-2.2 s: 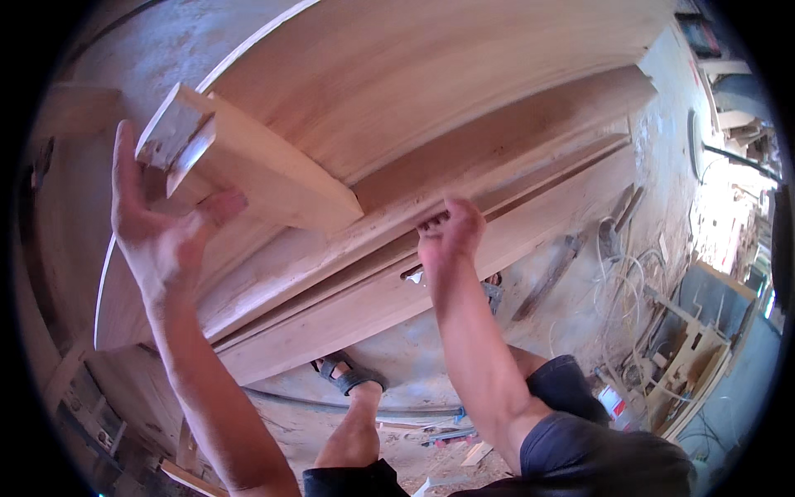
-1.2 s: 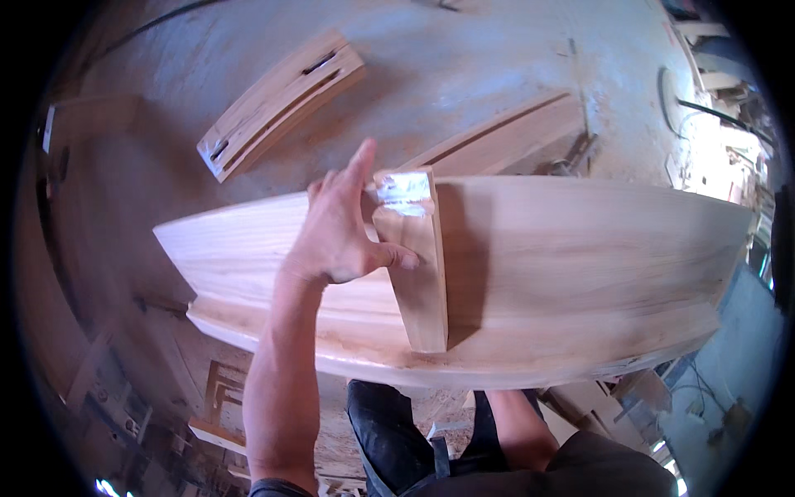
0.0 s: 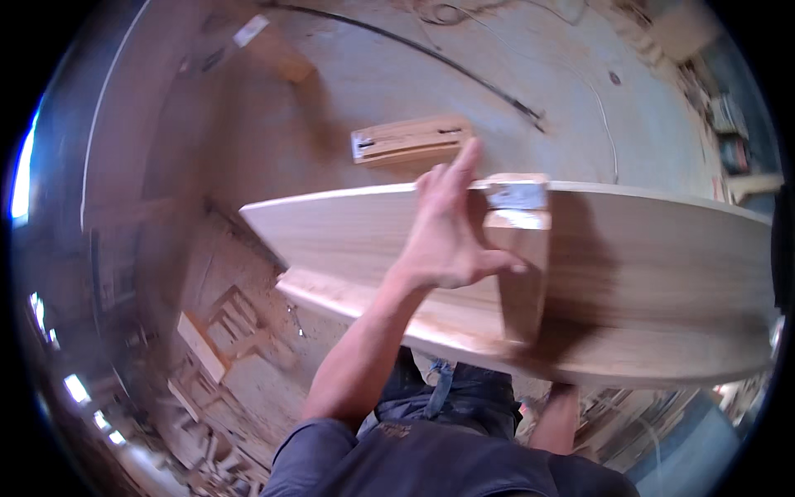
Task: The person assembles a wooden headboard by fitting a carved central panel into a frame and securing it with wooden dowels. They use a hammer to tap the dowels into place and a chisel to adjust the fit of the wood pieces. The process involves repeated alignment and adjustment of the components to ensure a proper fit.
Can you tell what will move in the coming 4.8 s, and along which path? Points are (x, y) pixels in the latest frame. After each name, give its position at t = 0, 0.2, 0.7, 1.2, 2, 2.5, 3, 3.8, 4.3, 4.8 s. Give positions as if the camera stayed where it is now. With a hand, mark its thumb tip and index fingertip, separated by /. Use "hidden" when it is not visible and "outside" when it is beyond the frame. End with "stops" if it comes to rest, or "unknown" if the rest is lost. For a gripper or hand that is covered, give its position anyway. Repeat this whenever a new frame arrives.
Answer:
carved wooden panel: (571, 255) (619, 219) (649, 219) (619, 195) (465, 110) (442, 123) (495, 402) outside outside (295, 458)
thick wooden rail with centre post: (528, 354) (567, 348) (617, 328) (612, 324) (627, 302) (623, 317) (645, 407) outside outside (389, 475)
left hand: (518, 268)/(465, 147) (546, 254)/(459, 97) (559, 264)/(489, 132) (476, 274)/(391, 157) (382, 314)/(316, 253) (370, 338)/(335, 291) (569, 490)/outside outside outside outside
right hand: (599, 333)/(587, 312) (657, 321)/(644, 291) (705, 242)/(684, 205) (739, 295)/(726, 248) (710, 251)/(694, 215) (707, 259)/(689, 234) (686, 276)/(657, 267) (483, 459)/(447, 446) (371, 400)/(373, 396) (293, 363)/(296, 358)

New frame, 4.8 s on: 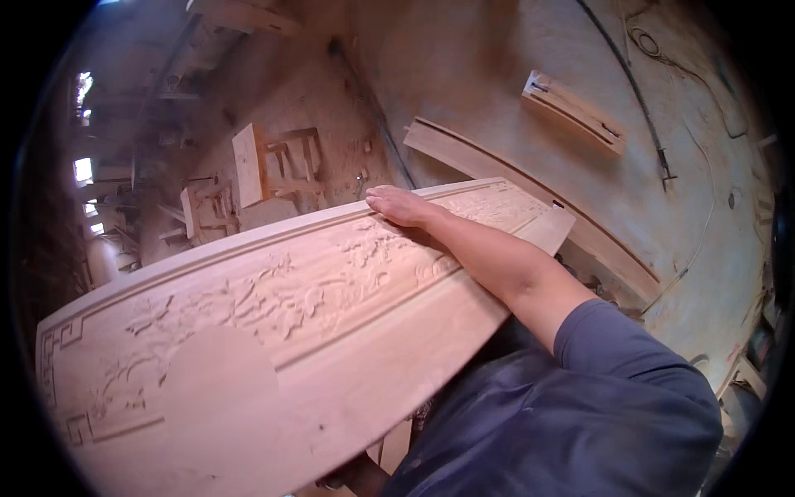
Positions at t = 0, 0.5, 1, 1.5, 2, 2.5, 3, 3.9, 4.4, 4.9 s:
carved wooden panel: (304, 286) (367, 280) (398, 266) (379, 270) (360, 275) (333, 247) (344, 252) (359, 257) (404, 274) (362, 241)
thick wooden rail with centre post: (379, 360) (423, 342) (419, 338) (358, 358) (322, 368) (309, 334) (320, 326) (330, 343) (380, 358) (334, 323)
left hand: (299, 443)/(300, 418) (311, 444)/(312, 428) (282, 378)/(286, 362) (233, 343)/(249, 318) (229, 368)/(206, 318) (199, 310)/(219, 284) (207, 300)/(233, 283) (208, 279)/(229, 260) (218, 285)/(235, 270) (220, 276)/(239, 264)
right hand: (372, 198)/(373, 199) (383, 208)/(391, 212) (404, 206)/(414, 206) (458, 229)/(474, 232) (473, 244)/(493, 245) (467, 239)/(485, 238) (456, 257)/(477, 256) (454, 422)/(469, 404) (569, 416)/(577, 432) (425, 329)/(450, 298)

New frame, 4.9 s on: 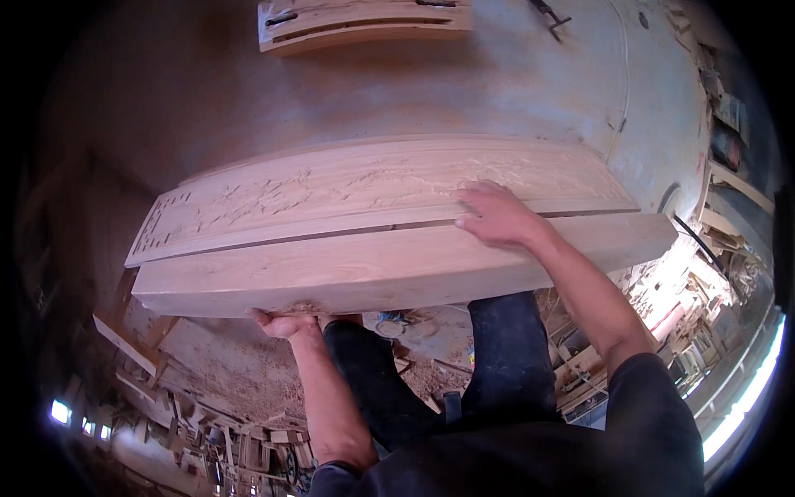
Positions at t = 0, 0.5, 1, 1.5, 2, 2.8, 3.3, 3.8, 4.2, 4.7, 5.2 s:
carved wooden panel: (366, 186) (364, 184) (367, 172) (368, 176) (340, 173) (327, 168) (341, 160) (358, 134) (400, 169) (431, 162) (429, 170)
thick wooden rail with centre post: (385, 267) (389, 274) (394, 276) (396, 274) (367, 270) (348, 271) (366, 271) (384, 271) (414, 269) (429, 278) (432, 270)
left hand: (249, 309)/(254, 286) (249, 311)/(254, 288) (243, 305)/(251, 282) (244, 303)/(252, 280) (250, 303)/(260, 277) (248, 302)/(256, 276) (250, 304)/(258, 280) (237, 299)/(244, 277) (237, 302)/(242, 282) (234, 294)/(242, 277) (235, 291)/(244, 276)
right hand: (462, 222)/(462, 191) (502, 221)/(488, 191) (510, 187)/(495, 170) (518, 189)/(494, 175) (523, 186)/(497, 168) (558, 172)/(536, 156) (560, 170)/(547, 150) (559, 146)/(542, 129) (546, 196)/(526, 172) (536, 189)/(524, 168) (535, 193)/(523, 174)

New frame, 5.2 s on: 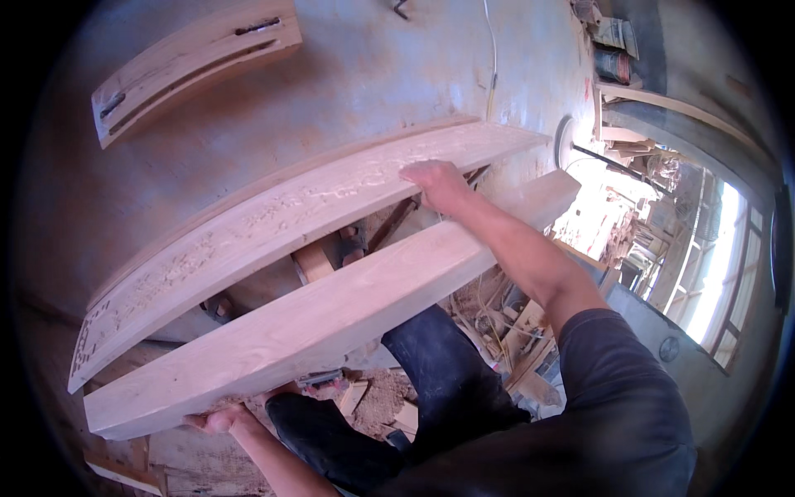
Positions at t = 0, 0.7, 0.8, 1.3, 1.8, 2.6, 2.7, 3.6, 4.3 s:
carved wooden panel: (304, 209) (226, 207) (226, 205) (239, 207) (222, 209) (253, 205) (253, 204) (338, 183) (333, 187)
thick wooden rail with centre post: (348, 304) (297, 326) (295, 327) (292, 328) (274, 332) (314, 300) (311, 297) (379, 263) (394, 247)
left hand: (183, 415)/(181, 393) (181, 415)/(175, 386) (182, 415)/(175, 386) (180, 416)/(175, 385) (179, 418)/(171, 389) (169, 398)/(168, 405) (165, 393)/(154, 409) (240, 250)/(243, 231) (258, 259)/(267, 227)
right hand: (423, 189)/(404, 175) (424, 146)/(400, 138) (426, 147)/(403, 140) (435, 156)/(411, 146) (430, 153)/(409, 142) (407, 152)/(395, 148) (408, 148)/(395, 145) (398, 163)/(395, 168) (491, 227)/(472, 217)

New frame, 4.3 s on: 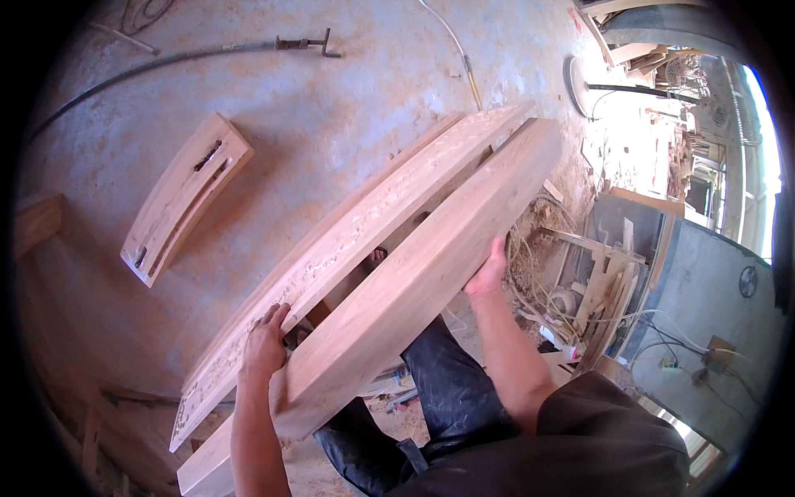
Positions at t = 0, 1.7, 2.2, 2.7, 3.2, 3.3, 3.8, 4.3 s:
carved wooden panel: (329, 255) (294, 284) (303, 288) (307, 254) (310, 231) (301, 233) (305, 240) (344, 250)
thick wooden rail with centre post: (397, 292) (358, 309) (361, 303) (378, 250) (270, 183) (258, 179) (250, 198) (284, 246)
wooden-handled hammer: (426, 231) (426, 231) (426, 231) (426, 231) (426, 231) (421, 247) (407, 264) (321, 336)
left hand: (286, 335)/(285, 308) (297, 335)/(289, 315) (315, 382)/(284, 323) (295, 364)/(281, 317) (224, 333)/(215, 296) (222, 338)/(209, 301) (234, 343)/(214, 306) (259, 337)/(245, 305)
right hand: (498, 234)/(480, 226) (488, 219)/(466, 205) (484, 226)/(463, 213) (394, 276)/(402, 257) (400, 283)/(403, 278) (408, 279)/(415, 276) (392, 289)/(393, 285) (302, 349)/(301, 350)

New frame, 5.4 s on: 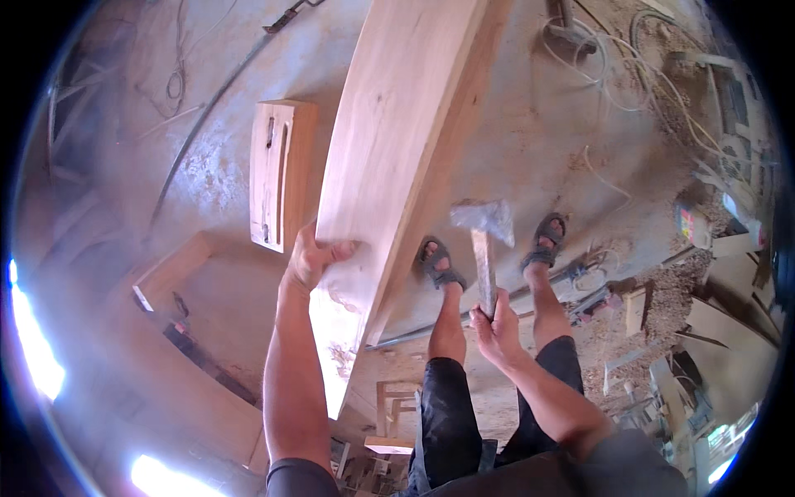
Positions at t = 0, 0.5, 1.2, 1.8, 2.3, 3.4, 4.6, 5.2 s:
carved wooden panel: hidden (425, 158) (423, 134) (422, 116) (425, 73) (439, 113) hidden (352, 192)
thick wooden rail with centre post: (373, 174) (361, 169) (366, 149) (358, 131) (355, 79) (386, 106) (376, 171) (398, 195)
wooden-handled hammer: (483, 251) (393, 251) (398, 225) (395, 228) (483, 200) (467, 188) (424, 248) (486, 215)
left hand: (348, 247)/(347, 221) (331, 246)/(339, 215) (339, 246)/(336, 212) (318, 230)/(328, 216) (301, 142)/(308, 150) (368, 128)/(342, 121) (351, 249)/(342, 215) (383, 251)/(345, 209)
right hand: (475, 309)/(482, 296) (480, 298)/(483, 280) (493, 272)/(497, 255) (484, 273)/(490, 258) (484, 275)/(488, 270) (458, 219)/(464, 222) (492, 290)/(496, 274) (505, 283)/(518, 264)

